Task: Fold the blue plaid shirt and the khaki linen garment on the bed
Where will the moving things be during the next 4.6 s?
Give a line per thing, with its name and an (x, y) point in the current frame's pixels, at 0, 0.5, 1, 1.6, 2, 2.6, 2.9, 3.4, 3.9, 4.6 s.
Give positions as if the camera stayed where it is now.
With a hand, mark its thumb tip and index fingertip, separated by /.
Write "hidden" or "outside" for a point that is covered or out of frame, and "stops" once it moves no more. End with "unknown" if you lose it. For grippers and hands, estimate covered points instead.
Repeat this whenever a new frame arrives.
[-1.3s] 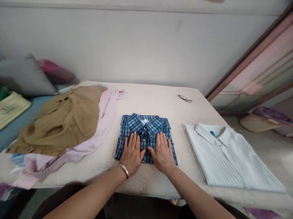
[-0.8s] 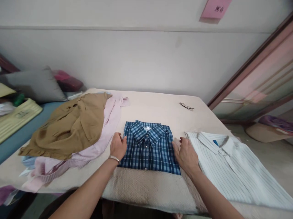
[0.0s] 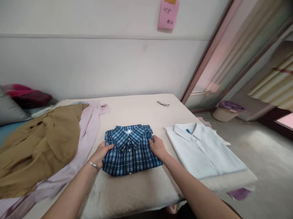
blue plaid shirt: (130, 150) (181, 151) (205, 149) (211, 150) (218, 149) stops
khaki linen blouse: (39, 146) (39, 146) (39, 146) (39, 146) (39, 146) (39, 146) (39, 146) (39, 146) (39, 146) (31, 143)
left hand: (115, 145)/(114, 142) (161, 138)/(154, 131) (183, 143)/(180, 138) (179, 139)/(172, 133) (192, 142)/(186, 131) (213, 178)/(212, 161) (215, 181)/(215, 164) (131, 175)/(138, 164) outside (41, 167)/(48, 165)
right hand: (150, 139)/(150, 141) (198, 128)/(196, 130) (222, 138)/(221, 141) (224, 137)/(224, 138) (199, 132)/(206, 126) (208, 140)/(210, 132) (209, 138)/(210, 132) (184, 131)/(193, 127) (134, 163)/(141, 166) (131, 167)/(134, 170)

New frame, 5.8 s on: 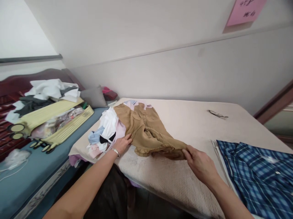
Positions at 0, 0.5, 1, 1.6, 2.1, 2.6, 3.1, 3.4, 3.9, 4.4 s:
khaki linen blouse: (146, 133) (157, 136) (177, 157) (184, 108) (184, 162) (207, 43) (170, 127) (169, 134) (168, 144) (167, 148)
left hand: (129, 144)/(133, 142) (145, 155)/(145, 159) (120, 114)/(119, 122) outside/(21, 67) (132, 85)/(128, 92) (112, 6)/(119, 15) (139, 144)/(139, 146) (138, 150)/(137, 154) (136, 170)/(140, 167) (123, 132)/(124, 130)
right hand: (184, 150)/(186, 154) (217, 144)/(219, 152) (281, 105)/(276, 115) unknown

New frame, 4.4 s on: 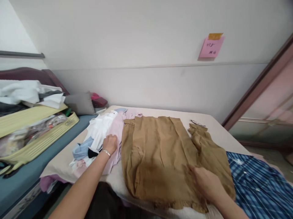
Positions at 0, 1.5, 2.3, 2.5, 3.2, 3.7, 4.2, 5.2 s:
khaki linen blouse: (161, 158) (158, 157) (155, 154) (157, 152) (149, 150) (154, 155) (150, 154) (155, 150)
left hand: (116, 143)/(116, 140) (120, 123)/(118, 123) (134, 121)/(132, 121) (139, 122)/(134, 119) (131, 141)/(128, 139) (129, 138)/(128, 137) (127, 145)/(127, 142) (129, 146)/(130, 146)
right hand: (195, 175)/(192, 177) (169, 162)/(170, 165) (146, 180)/(147, 179) (144, 184)/(148, 183) (166, 159)/(171, 154) (166, 163)/(168, 158) (165, 163)/(169, 157) (178, 157)/(188, 150)

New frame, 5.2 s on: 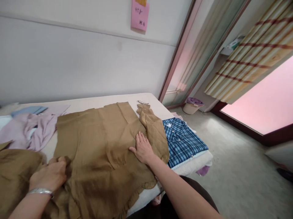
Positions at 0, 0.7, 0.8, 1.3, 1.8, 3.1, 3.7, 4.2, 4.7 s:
khaki linen blouse: (101, 155) (105, 148) stops
left hand: (58, 170)/(63, 168) (85, 134)/(83, 134) (87, 124)/(85, 122) (86, 121)/(81, 117) (105, 127)/(99, 121) (115, 181)/(116, 166) (125, 196)/(122, 170) stops
right hand: (130, 146)/(137, 134) (128, 147)/(133, 135) (128, 147)/(134, 135) (128, 147)/(133, 135) (128, 147)/(133, 134) (127, 149)/(133, 136) (124, 160)/(125, 146) stops

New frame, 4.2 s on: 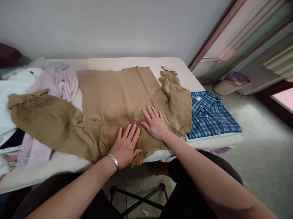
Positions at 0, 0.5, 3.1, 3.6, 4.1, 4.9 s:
khaki linen blouse: (123, 111) (123, 111) (135, 112) (138, 112) (140, 109) (130, 116)
left hand: (141, 148)/(140, 130) (141, 149)/(140, 130) (142, 154)/(140, 140) unknown
right hand: (142, 122)/(144, 111) (142, 122)/(143, 111) (116, 94)/(118, 94) (98, 85)/(102, 87) (109, 86)/(113, 88) (141, 117)/(144, 112)

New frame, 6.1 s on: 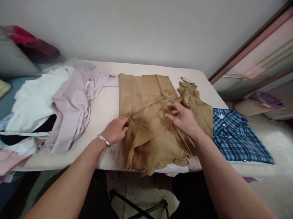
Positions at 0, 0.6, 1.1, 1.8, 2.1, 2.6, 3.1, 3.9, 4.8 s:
left hand: (126, 128)/(129, 127) (126, 128)/(128, 127) (129, 128)/(129, 126) (131, 130)/(130, 128) (128, 128)/(130, 127) (123, 121)/(126, 120) (125, 124)/(126, 123) (128, 129)/(126, 121) (127, 130)/(126, 119)
right hand: (169, 115)/(168, 108) (166, 125)/(164, 124) (167, 123)/(166, 123) (141, 165)/(131, 159) (129, 168)/(127, 163) (135, 164)/(134, 165) (133, 165)/(133, 167) (134, 177)/(134, 171) (172, 107)/(175, 106)

